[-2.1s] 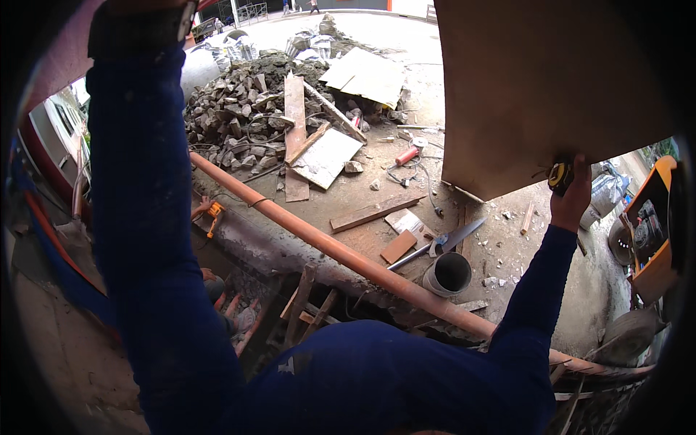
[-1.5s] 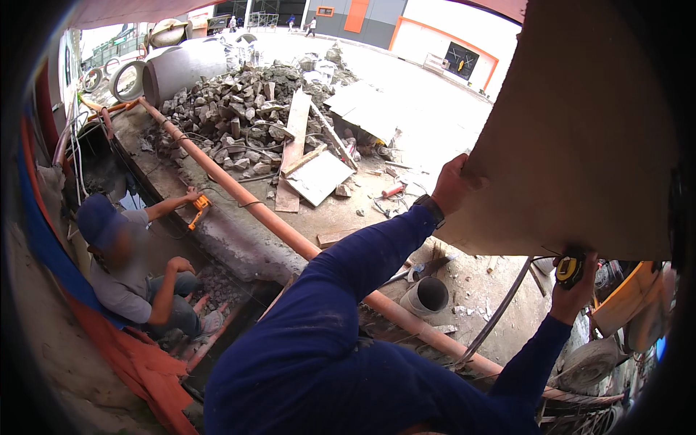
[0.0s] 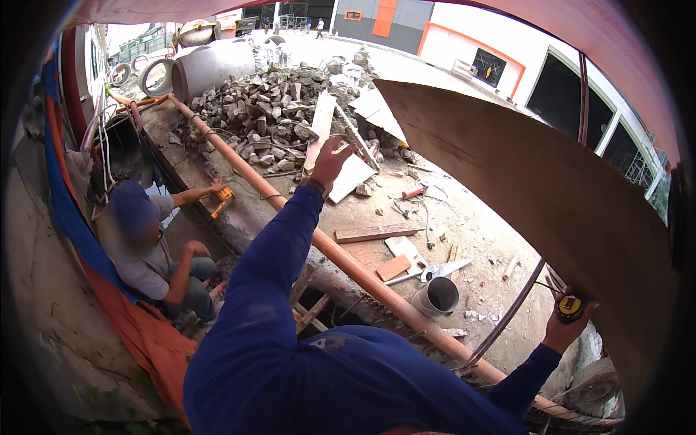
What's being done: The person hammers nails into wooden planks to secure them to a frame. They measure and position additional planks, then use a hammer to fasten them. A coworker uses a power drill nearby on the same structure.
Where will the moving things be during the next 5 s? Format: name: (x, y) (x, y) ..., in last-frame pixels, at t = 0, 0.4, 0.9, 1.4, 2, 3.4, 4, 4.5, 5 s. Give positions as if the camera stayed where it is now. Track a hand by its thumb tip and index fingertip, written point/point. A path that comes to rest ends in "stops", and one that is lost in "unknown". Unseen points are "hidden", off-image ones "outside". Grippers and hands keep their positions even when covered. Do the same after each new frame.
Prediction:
long plywood sheet: (544, 190) (531, 214) (511, 234) (480, 246) (444, 248) (370, 214) (353, 273) (362, 266) (373, 255)
yellow and black tape measure: (571, 307) (574, 335) (571, 308) (544, 264) (499, 239) (409, 241) (409, 276) (418, 258) (393, 288)
left hand: (353, 146)/(341, 139) (325, 152)/(321, 151) (285, 213)/(290, 211) (255, 259)/(258, 252) (241, 317)/(234, 308) (179, 388)/(177, 380) (197, 361)/(195, 374) (264, 336)/(251, 345) (303, 318)/(302, 323)
right hand: (598, 303)/(590, 288) (604, 328)/(594, 312) (604, 285)/(584, 276) (564, 243)/(549, 235) (511, 217)/(497, 215) (411, 220)/(403, 229) (402, 265)/(403, 270) (410, 245)/(411, 248) (387, 275)/(386, 282)

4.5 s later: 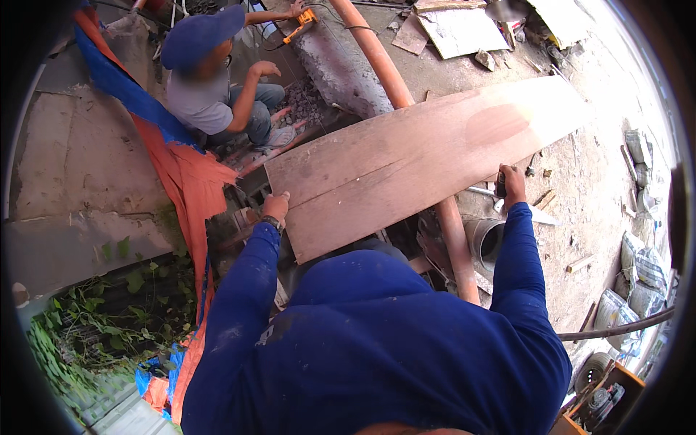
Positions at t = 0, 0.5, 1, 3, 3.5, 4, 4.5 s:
long plywood sheet: (435, 152) (450, 148) (445, 136) stops
yellow and black tape measure: (501, 185) (445, 209) (390, 208) (440, 289) stops
left hand: (287, 191)/(274, 194) (331, 189)/(330, 191) (376, 198)/(373, 197) (354, 126)/(348, 126) (357, 131)/(350, 130) (355, 131)/(349, 133) (348, 130)/(346, 130)
right hand: (502, 164)/(501, 168) (447, 190)/(442, 196) (379, 198)/(390, 196) (435, 284)/(440, 288) stops

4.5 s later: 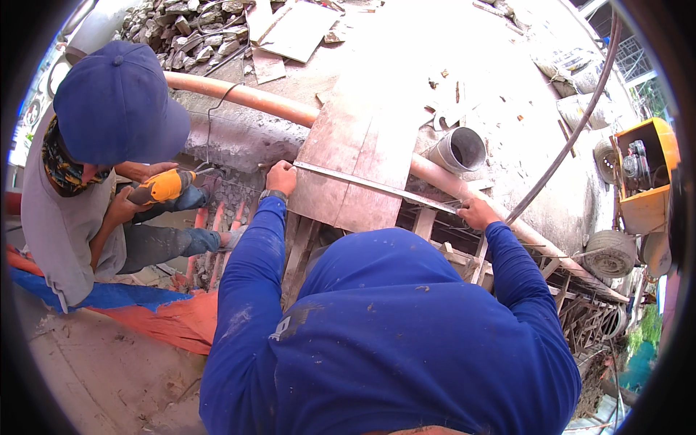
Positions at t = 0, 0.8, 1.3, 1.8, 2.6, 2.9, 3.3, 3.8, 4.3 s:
yellow and black tape measure: (465, 211) (454, 190) (333, 221) (278, 240) (290, 249) stops
left hand: (293, 168)/(290, 169) (303, 277)/(299, 276) (312, 295)/(311, 294) (340, 302)/(339, 303) (329, 308)/(327, 309) stops
right hand: (458, 213)/(462, 213) (439, 191)/(446, 191) (328, 225)/(335, 218) (274, 242)/(278, 238) (291, 251)/(294, 250) stops

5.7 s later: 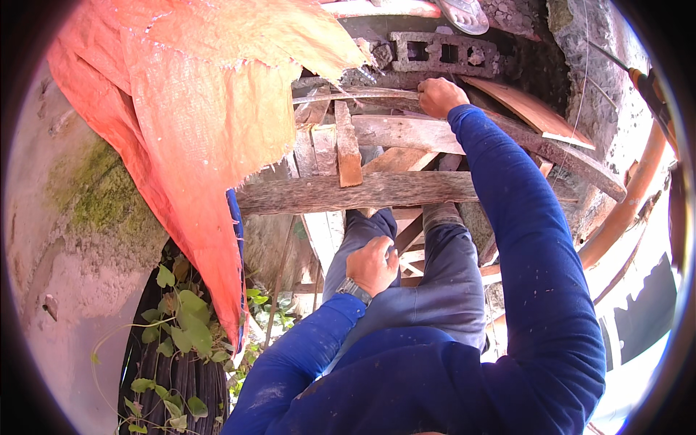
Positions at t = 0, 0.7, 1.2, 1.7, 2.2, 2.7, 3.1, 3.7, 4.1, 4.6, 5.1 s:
yellow and black tape measure: (425, 97) (424, 96) (409, 98) (415, 95) (426, 94) (429, 95) (429, 96) (429, 97) (429, 96) (442, 113) (528, 196)
left hand: (394, 251)/(390, 246) (392, 252)/(389, 245) (390, 254)/(388, 246) (390, 253)/(388, 246) (392, 253)/(389, 246) (391, 252)/(388, 245) (391, 252)/(389, 245) (392, 252)/(389, 245) (393, 251)/(391, 245) (395, 245)/(390, 239) (376, 216)/(374, 212)
right hand: (422, 98)/(423, 98) (422, 96)/(424, 93) (412, 91)/(415, 94) (413, 97)/(419, 95) (422, 94)/(421, 92) (428, 97)/(429, 97) (428, 98)/(427, 98) (428, 99)/(428, 99) (429, 99)/(430, 99) (437, 107)/(437, 104) (534, 204)/(528, 189)

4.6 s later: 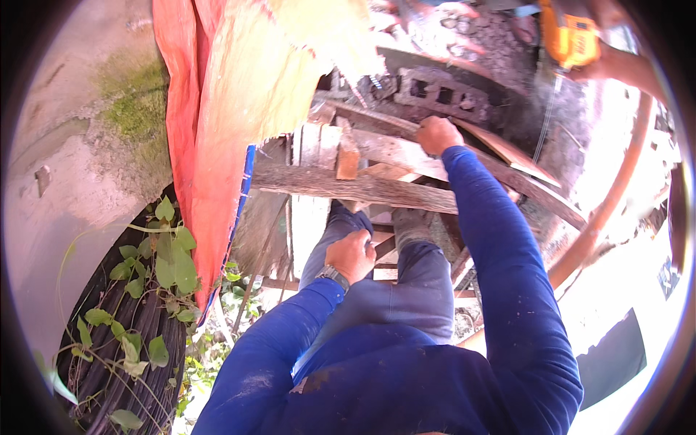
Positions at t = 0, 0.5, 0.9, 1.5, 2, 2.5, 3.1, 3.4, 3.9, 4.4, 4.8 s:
yellow and black tape measure: (427, 139) (492, 196) (528, 338) (503, 356) (500, 342) (497, 345) (486, 344) (484, 347) stops
left hand: (370, 246)/(366, 240) (356, 219)/(355, 215) (335, 208)/(342, 204) (450, 229)/(448, 214) (449, 235)/(450, 218) (402, 191)/(396, 177) (426, 198)/(422, 183) (437, 216)/(433, 201) (430, 223)/(427, 207) (427, 233)/(425, 216) (429, 229)/(426, 215)
right hand: (424, 133)/(424, 132) (497, 200)/(493, 193) (524, 349)/(521, 338) (507, 355)/(503, 350) (508, 338)/(503, 334) (505, 345)/(501, 341) (493, 343)/(491, 338) stops

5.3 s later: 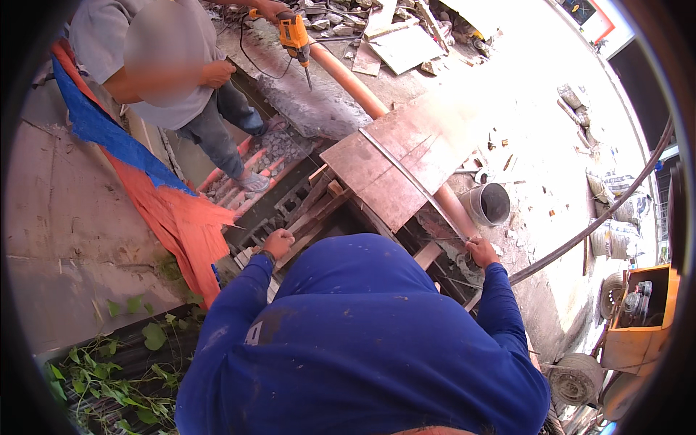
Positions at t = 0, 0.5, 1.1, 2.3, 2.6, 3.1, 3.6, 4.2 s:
yellow and black tape measure: (473, 251) (473, 248) (484, 237) (290, 208) (297, 207) stops
left hand: (292, 239)/(290, 238) (293, 241)/(291, 239) (303, 251)/(300, 251) (327, 285)/(325, 285) (317, 282)/(315, 283) stops
right hand: (468, 244)/(469, 245) (468, 241)/(469, 243) (476, 222)/(477, 230) (286, 207)/(290, 208) stops

